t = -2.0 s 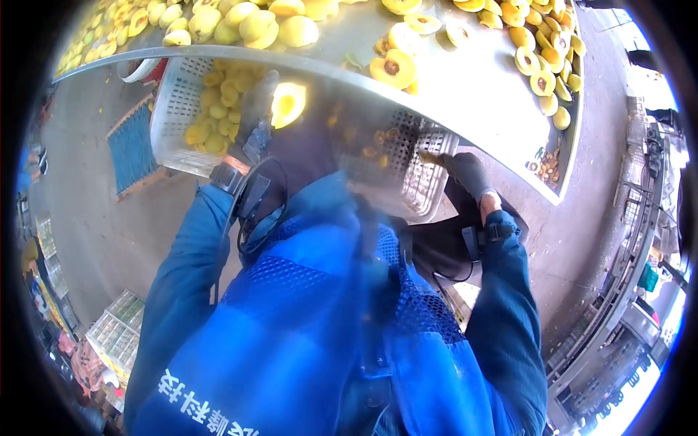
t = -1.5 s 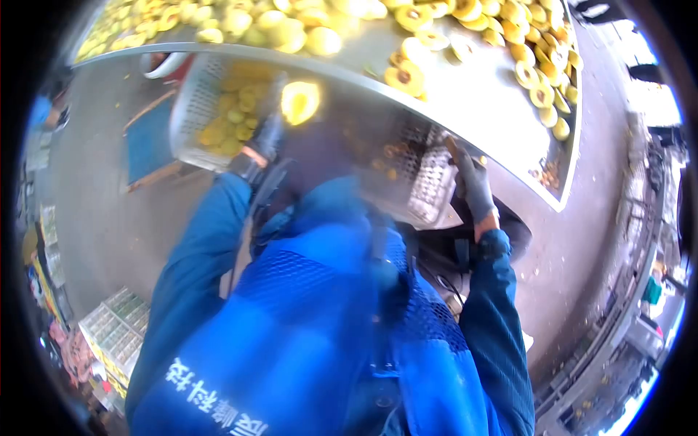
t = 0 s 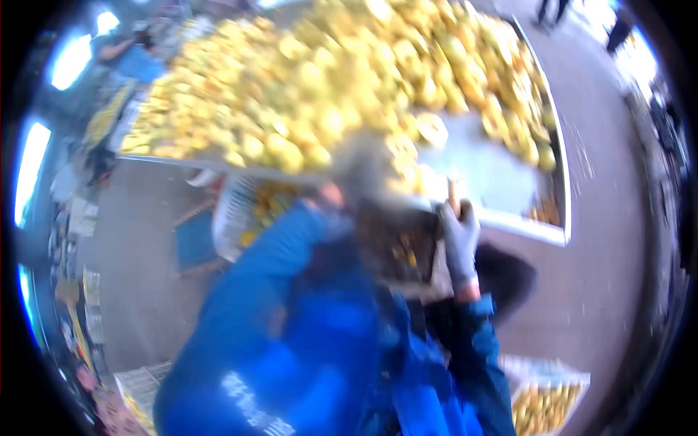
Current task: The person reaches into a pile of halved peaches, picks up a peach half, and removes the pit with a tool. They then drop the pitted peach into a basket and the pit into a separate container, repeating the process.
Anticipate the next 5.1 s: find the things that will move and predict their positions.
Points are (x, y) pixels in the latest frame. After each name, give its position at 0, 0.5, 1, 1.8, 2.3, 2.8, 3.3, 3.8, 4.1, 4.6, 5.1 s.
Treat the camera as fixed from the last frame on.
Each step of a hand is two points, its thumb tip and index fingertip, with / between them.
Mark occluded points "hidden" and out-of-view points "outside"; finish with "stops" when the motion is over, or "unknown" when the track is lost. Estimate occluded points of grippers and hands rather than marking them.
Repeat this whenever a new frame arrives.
wooden-handled pitting tool: (453, 194) (409, 156) (416, 160) (434, 164) (444, 181) (455, 200) (457, 189) (413, 205) (392, 211) (380, 214) (387, 211)
yellow peach half: (404, 177) (404, 177) hidden hidden hidden (431, 189) (410, 176) (365, 183) (357, 185) (363, 191) (364, 173)
left hand: (396, 174)/(407, 161) (390, 170)/(388, 163) (398, 175)/(398, 170) (407, 174)/(406, 164) (424, 177)/(427, 154) (431, 192)/(433, 178) (374, 176)/(411, 170) (368, 189)/(372, 164) (369, 192)/(356, 158) (384, 222)/(367, 168) (344, 233)/(344, 208)
right hand: (444, 205)/(448, 208) (404, 174)/(406, 172) (415, 176)/(422, 171) (417, 178)/(424, 171) (430, 199)/(433, 189) (431, 206)/(434, 197) (428, 201)/(420, 201) (404, 221)/(416, 196) (380, 238)/(390, 206) (372, 238)/(382, 232) (369, 246)/(384, 239)

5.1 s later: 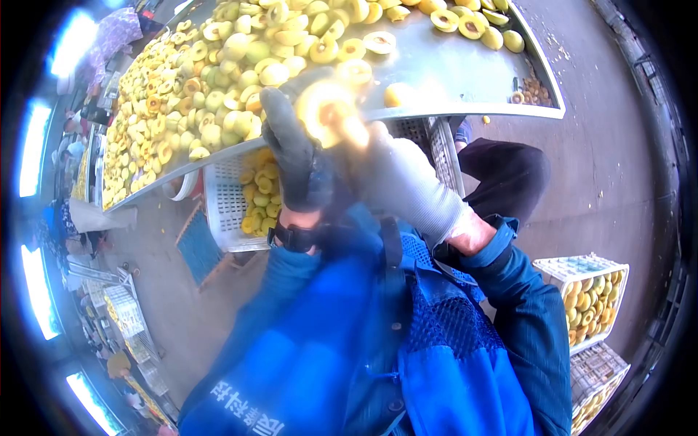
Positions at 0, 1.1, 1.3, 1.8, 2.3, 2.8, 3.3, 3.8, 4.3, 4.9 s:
wooden-handled pitting tool: (351, 128) (376, 123) (366, 141) (374, 142) (368, 143) (372, 138) (371, 158) (425, 127) (396, 157) (429, 95)
yellow peach half: (326, 110) (362, 94) (368, 108) (370, 106) (366, 108) (363, 110) (307, 138) (242, 208) hidden hidden
orange-yellow peach half: (353, 75) (353, 75) (353, 75) (353, 75) (353, 75) (353, 75) (353, 75) (353, 75) (353, 75) (388, 89)
left hand: (324, 173)/(313, 149) (334, 104)/(336, 76) (356, 91)/(361, 68) (341, 78)/(370, 76) (303, 94)/(358, 88) (313, 99)/(355, 87) (282, 130)/(308, 114) (233, 205)/(241, 194) (286, 97)/(277, 81) (398, 86)/(392, 75)
right hand: (346, 172)/(360, 159) (368, 156)/(372, 146) (368, 169)/(375, 158) (375, 178)/(367, 169) (369, 176)/(372, 167) (380, 167)/(389, 156) (371, 184)/(365, 167) (424, 130)/(435, 134) (413, 164)/(409, 159) (417, 109)/(425, 93)

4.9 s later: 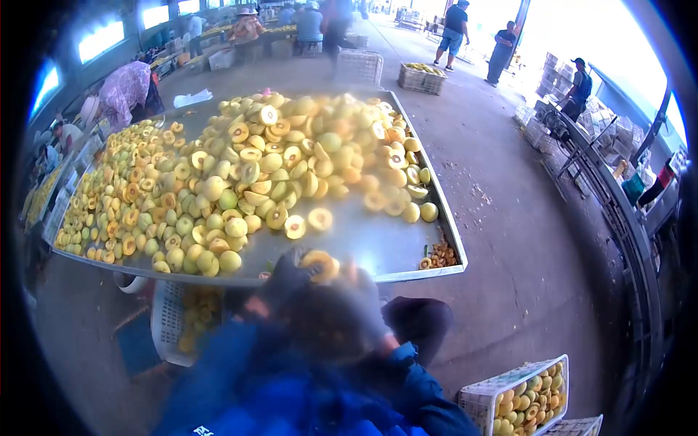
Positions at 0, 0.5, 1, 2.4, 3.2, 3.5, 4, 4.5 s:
wooden-handled pitting tool: (349, 270) (328, 283) (299, 287) (286, 257) (286, 257) (286, 257) (302, 280) (285, 311)
orange-yellow peach half: (320, 266) (289, 273) (285, 274) hidden hidden hidden hidden (271, 304)
left hand: (326, 267)/(324, 256) (287, 272)/(287, 254) (288, 277)/(288, 268) (268, 248)/(266, 239) (276, 248)/(273, 242) (277, 253)/(274, 245) (277, 269)/(275, 262) (277, 306)/(274, 291)
right hand: (338, 283)/(345, 270) (321, 301)/(329, 289) (289, 304)/(298, 283) (361, 263)/(369, 250) (371, 257)/(374, 247) (370, 260)/(372, 251) (310, 294)/(311, 269) (283, 326)/(293, 305)

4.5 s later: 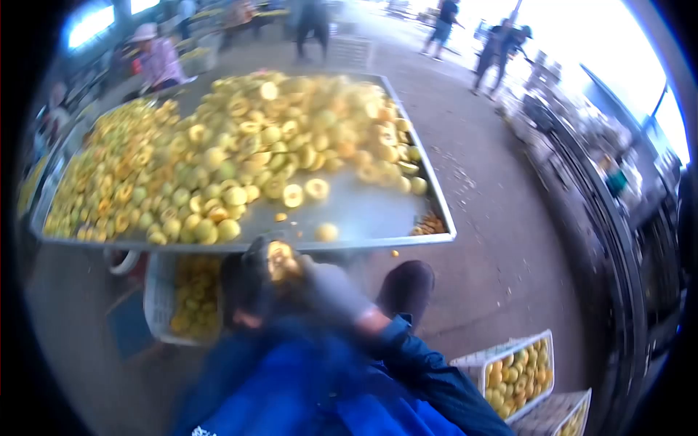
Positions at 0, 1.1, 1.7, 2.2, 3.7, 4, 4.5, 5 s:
wooden-handled pitting tool: (292, 267) (304, 249) (302, 258) (288, 279) (405, 213) (406, 217) stops
orange-yellow peach half: (280, 259) (286, 239) (296, 241) (284, 256) hidden hidden hidden hidden
pale peach half with red pit: hidden hidden hidden hidden (384, 182) (384, 207) (425, 225) (425, 225)
left hand: (292, 255)/(287, 241) (300, 243)/(271, 217) (293, 249)/(300, 223) (263, 227)/(293, 241) (395, 154)/(400, 142) (366, 183)/(373, 169) (352, 122)/(354, 105) (356, 130)/(367, 118)
right hand: (291, 282)/(299, 262) (300, 263)/(304, 254) (305, 279)/(307, 267) (285, 292)/(282, 294) (392, 224)/(395, 215) (393, 228)/(396, 219) (395, 234)/(394, 229) (390, 232)/(392, 227)

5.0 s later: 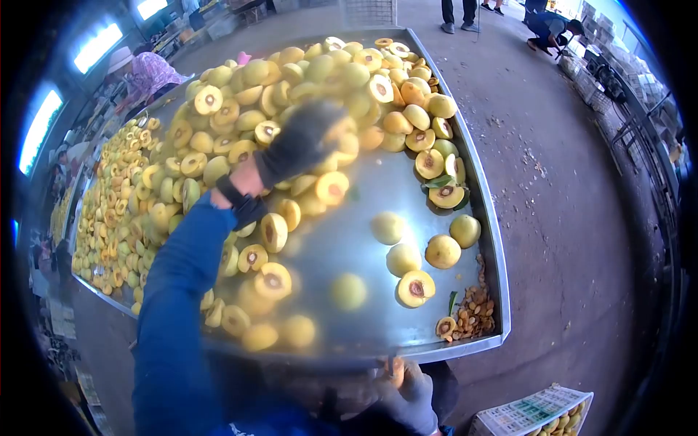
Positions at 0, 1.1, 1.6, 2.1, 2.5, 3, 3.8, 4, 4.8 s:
wooden-handled pitting tool: (396, 371) (387, 372) (373, 376) (391, 368) (383, 362) (355, 359) (345, 361) (345, 357) (337, 355)
left hand: (336, 145)/(351, 118) (404, 130)/(406, 126) (335, 282)/(340, 269) (410, 140)/(415, 119) (394, 190)/(391, 177) (240, 123)/(223, 89) (238, 170)/(232, 138) (261, 110)/(254, 91) (265, 239)/(276, 233)
right hand: (374, 380)/(383, 365) (369, 384)/(378, 363) (356, 389)/(366, 367) (372, 382)/(379, 359) (368, 372)/(374, 356) (341, 372)/(343, 356) (335, 373)/(339, 361) (334, 371)/(341, 345) (327, 370)/(332, 358)

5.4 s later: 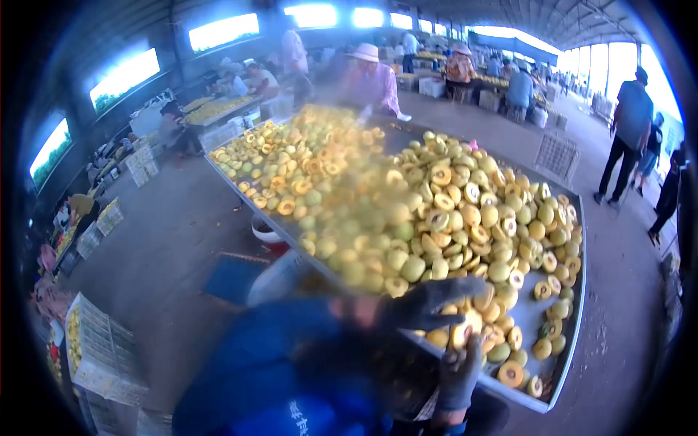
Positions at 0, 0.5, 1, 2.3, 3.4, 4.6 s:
wooden-handled pitting tool: (455, 351) (439, 366) (420, 359) (414, 370) (406, 388) (468, 345)
yellow peach half: (465, 328) (424, 342) (419, 349) (428, 360) (337, 296) hidden
left hand: (459, 322)/(481, 292) (428, 330)/(439, 315) (420, 347)/(434, 327) (431, 352)/(447, 349) (331, 284)/(337, 281) (456, 329)/(466, 312)
right hand: (469, 338)/(461, 326) (422, 373)/(441, 363) (414, 380)/(419, 371) (404, 381)/(401, 374) (402, 393)/(410, 393) (452, 345)/(455, 339)

